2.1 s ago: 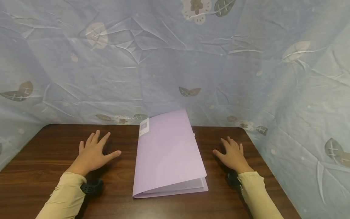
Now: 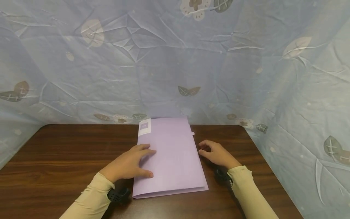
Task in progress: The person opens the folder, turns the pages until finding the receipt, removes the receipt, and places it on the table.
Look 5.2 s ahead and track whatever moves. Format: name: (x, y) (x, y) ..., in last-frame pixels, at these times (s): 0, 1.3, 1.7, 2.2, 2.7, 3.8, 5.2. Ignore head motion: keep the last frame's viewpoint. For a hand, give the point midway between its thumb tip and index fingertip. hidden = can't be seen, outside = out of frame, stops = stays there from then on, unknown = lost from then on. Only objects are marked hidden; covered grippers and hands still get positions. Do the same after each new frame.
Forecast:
left hand: (154, 162) (156, 164) (164, 169) (180, 181) (180, 180) (179, 172) (152, 165)
right hand: (198, 148) (195, 158) stops

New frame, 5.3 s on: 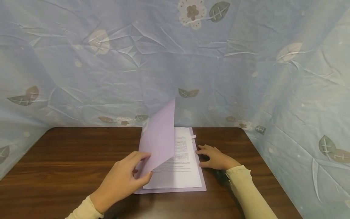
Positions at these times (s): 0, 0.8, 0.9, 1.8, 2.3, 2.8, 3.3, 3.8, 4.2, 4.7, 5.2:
purple folder: (167, 153) (165, 155) (161, 155) (138, 156) (138, 160) stops
white printed top pages: (181, 161) (181, 161) (181, 161) (181, 161) (181, 161) (173, 152) (174, 157) stops
left hand: (151, 164) (141, 161) (137, 163) (118, 174) (129, 169) (140, 163) (142, 165) stops

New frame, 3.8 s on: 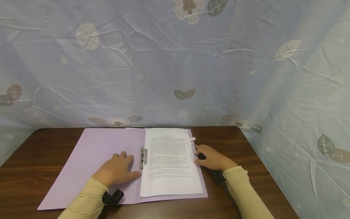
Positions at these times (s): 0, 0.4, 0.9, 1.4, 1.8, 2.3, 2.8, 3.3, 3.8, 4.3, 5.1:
right hand: (195, 159) (195, 159) (195, 159) (195, 158) (195, 135) (184, 128) (184, 134) (185, 135) (184, 135) (184, 135) (186, 130)

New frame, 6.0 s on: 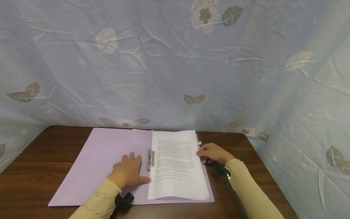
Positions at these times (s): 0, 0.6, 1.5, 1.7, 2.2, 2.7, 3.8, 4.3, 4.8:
white printed top pages: (176, 163) (176, 163) (178, 162) (179, 162) (180, 161) (182, 161) (182, 161) (182, 160) (176, 156)
left hand: (145, 169) (145, 169) (145, 170) (143, 168) (134, 164) stops
right hand: (197, 155) (198, 159) (199, 160) (199, 160) (201, 160) (203, 160) (203, 157) (204, 148) (191, 135)

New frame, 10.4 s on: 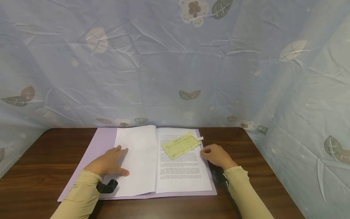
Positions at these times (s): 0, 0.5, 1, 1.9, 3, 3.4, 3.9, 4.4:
right hand: (201, 153) (202, 142) (202, 140) (199, 143) (198, 145) stops

